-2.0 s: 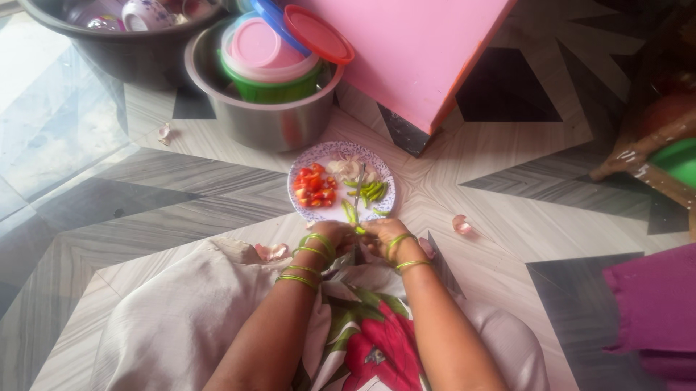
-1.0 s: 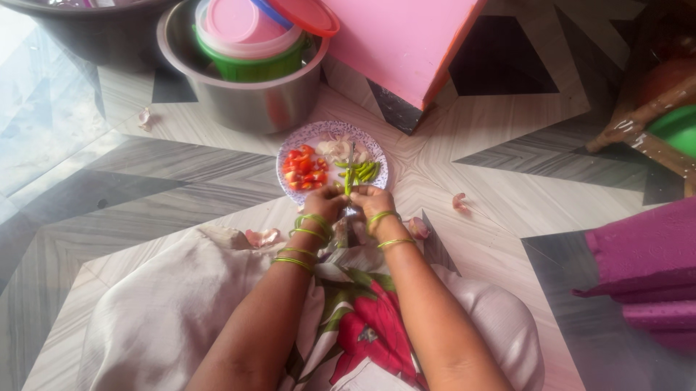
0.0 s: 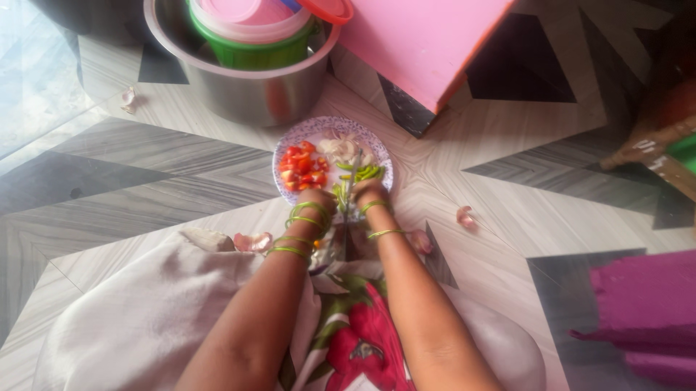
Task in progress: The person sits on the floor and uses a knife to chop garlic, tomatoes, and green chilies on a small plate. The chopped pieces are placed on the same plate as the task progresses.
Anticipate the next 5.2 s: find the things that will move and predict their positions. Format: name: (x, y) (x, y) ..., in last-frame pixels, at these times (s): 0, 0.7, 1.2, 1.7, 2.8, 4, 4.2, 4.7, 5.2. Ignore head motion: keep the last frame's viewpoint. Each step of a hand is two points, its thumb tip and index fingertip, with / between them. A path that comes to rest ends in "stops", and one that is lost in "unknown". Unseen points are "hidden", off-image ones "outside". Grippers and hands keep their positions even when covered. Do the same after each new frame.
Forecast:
green chili: hidden (380, 173) (356, 181) (356, 175) (352, 192) hidden hidden hidden hidden
green chili: hidden hidden hidden hidden hidden hidden hidden (381, 178) (356, 183)
left hand: (334, 203)/(330, 204) (323, 189)/(317, 174) (355, 191)/(350, 185) (354, 180)/(353, 175) (349, 202)/(349, 202) (329, 193)/(325, 196) (329, 179)/(321, 186) (339, 198)/(332, 194) (355, 191)/(353, 185)
right hand: (355, 186)/(353, 187) (376, 176)/(381, 171) (359, 184)/(358, 176) (361, 177)/(360, 174) (357, 197)/(359, 197) (363, 177)/(369, 176) (363, 170)/(367, 164) (378, 185)/(377, 174) (362, 186)/(360, 180)

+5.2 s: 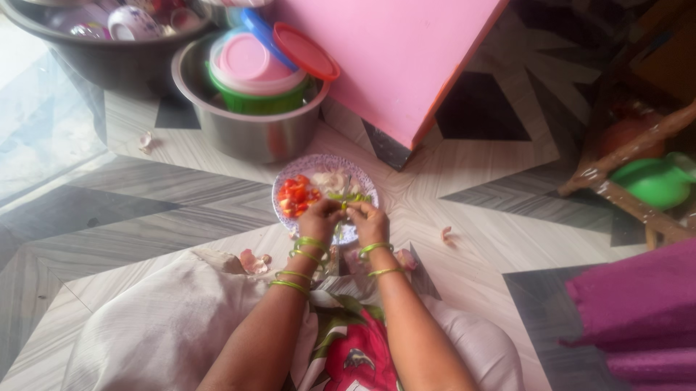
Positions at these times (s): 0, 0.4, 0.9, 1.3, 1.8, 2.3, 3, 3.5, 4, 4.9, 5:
green chili: (344, 206) (344, 205) (341, 234) (340, 218) (340, 229) (342, 224) hidden hidden hidden hidden hidden
green chili: hidden hidden hidden hidden hidden hidden hidden (351, 187) (348, 211) stops
left hand: (343, 213)/(341, 208) (342, 209)/(340, 206) (329, 252)/(332, 249) (338, 225)/(337, 227) (339, 237)/(337, 238) (338, 221)/(337, 224) (318, 225)/(319, 226) (323, 210)/(321, 207) (348, 214)/(346, 208) (349, 204)/(347, 200) (348, 203)/(346, 200)
right hand: (349, 209)/(347, 205) (348, 207)/(347, 205) (344, 231)/(344, 234) (348, 222)/(347, 222) (344, 229)/(345, 232) (347, 223)/(344, 218) (352, 208)/(346, 204) (353, 195)/(354, 191) (353, 215)/(349, 210) (353, 200)/(351, 200) (352, 201)/(351, 201)

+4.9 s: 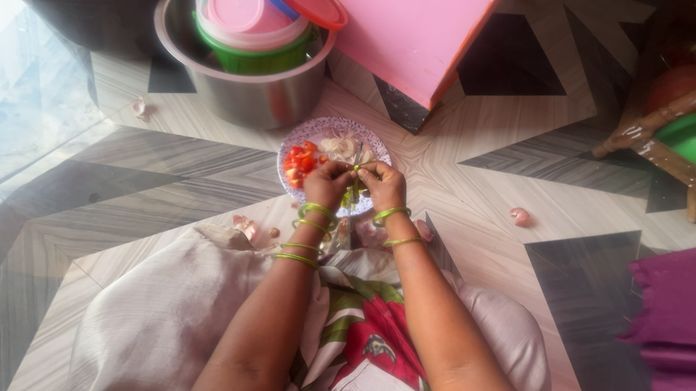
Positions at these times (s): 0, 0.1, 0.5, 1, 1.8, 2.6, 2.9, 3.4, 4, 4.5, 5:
green chili: (356, 174) (355, 177) (347, 198) (350, 192) (347, 196) (347, 171) (348, 194) hidden hidden hidden hidden
left hand: (354, 174)/(352, 170) (353, 173)/(351, 170) (341, 191)/(341, 191) (347, 193)/(348, 197) (343, 190)/(343, 190) (346, 184)/(344, 181) (345, 203)/(343, 204) (333, 209)/(329, 211) (323, 185)/(317, 184) (358, 188)/(353, 182) (359, 177)/(357, 172)
right hand: (358, 169)/(357, 169) (358, 170)/(356, 171) (349, 189)/(349, 189) (357, 191)/(357, 190) (349, 187)/(349, 184) (351, 182)/(351, 181) (349, 201)/(350, 202) (353, 195)/(350, 195) (374, 180)/(377, 180) (363, 182)/(365, 177) (366, 174)/(366, 171)

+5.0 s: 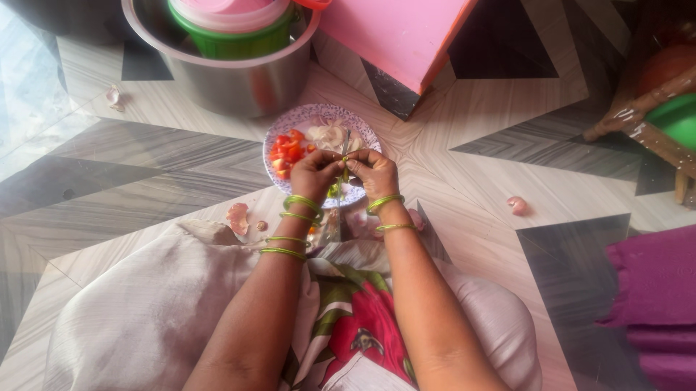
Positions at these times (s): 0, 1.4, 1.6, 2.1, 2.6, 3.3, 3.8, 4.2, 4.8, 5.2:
green chili: (345, 166) (340, 184) (353, 193) (341, 177) (338, 176) (348, 166) (347, 157) (345, 159) (342, 186) (342, 173)
left hand: (343, 164)/(341, 159) (336, 182)/(334, 182) (315, 231)/(312, 224) (335, 182)/(333, 179) (334, 181)/(334, 180) (341, 168)/(334, 160) (343, 163)/(342, 157) (341, 162)/(341, 162) (338, 183)/(335, 190) (341, 176)/(338, 180)
right hand: (349, 160)/(350, 157) (343, 190)/(346, 189) (348, 185)/(352, 181) (348, 177)/(352, 168) (346, 176)/(350, 172) (354, 165)/(356, 155) (351, 160)/(351, 155) (349, 161)/(348, 160) (349, 185)/(346, 188) (347, 173)/(348, 172)

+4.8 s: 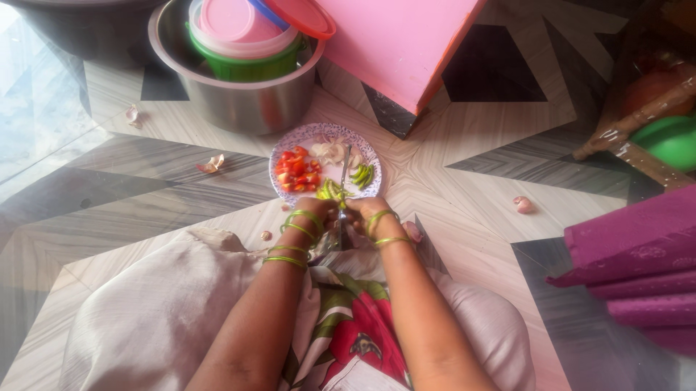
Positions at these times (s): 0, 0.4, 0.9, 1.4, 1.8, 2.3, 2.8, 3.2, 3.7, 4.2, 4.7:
green chili: hidden hidden hidden hidden hidden hidden (375, 162) (358, 193) (337, 181) (337, 196) (340, 201)
pink onion peel: (211, 164) (211, 164) (211, 164) (211, 164) (211, 164) (263, 181) (233, 196) stops
left hand: (338, 200)/(334, 205) (341, 192)/(338, 196) (338, 207)/(337, 212) (321, 199)/(321, 201) (307, 191)/(300, 191) (264, 190)/(265, 203) (257, 190)/(247, 203) (316, 183)/(312, 183) (337, 184)/(336, 177) (333, 190)/(332, 189) (338, 204)/(337, 205)
right hand: (348, 201)/(346, 204) (346, 189)/(347, 189) (343, 205)/(344, 208) (349, 188)/(348, 189) (378, 192)/(371, 184) (368, 184)/(367, 172) (374, 168)/(376, 163) (359, 188)/(358, 179) (343, 186)/(342, 182) (338, 189)/(339, 189) (346, 202)/(345, 203)

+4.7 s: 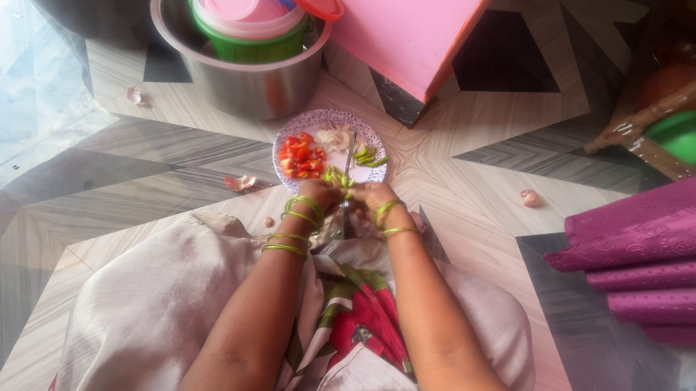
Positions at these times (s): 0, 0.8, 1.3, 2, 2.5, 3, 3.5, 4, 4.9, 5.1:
green chili: hidden hidden hidden (359, 155) (350, 164) (353, 175) (363, 185) (361, 162) (352, 185) (350, 194)
left hand: (344, 190)/(343, 191) (339, 192)/(338, 192) (317, 180)/(313, 177) (344, 166)/(341, 166) (344, 167)/(344, 154) (346, 176)/(344, 176) (331, 206)/(330, 204) (356, 167)/(354, 163) (350, 178)/(348, 177) (347, 194)/(344, 197)
right hand: (352, 189)/(351, 190) (344, 195)/(345, 194) (380, 175)/(372, 168) (359, 167)/(360, 162) (353, 176)/(349, 170) (361, 171)/(358, 175) (364, 180)/(366, 186) (362, 167)/(362, 163) (356, 177)/(357, 180) (353, 193)/(352, 196)

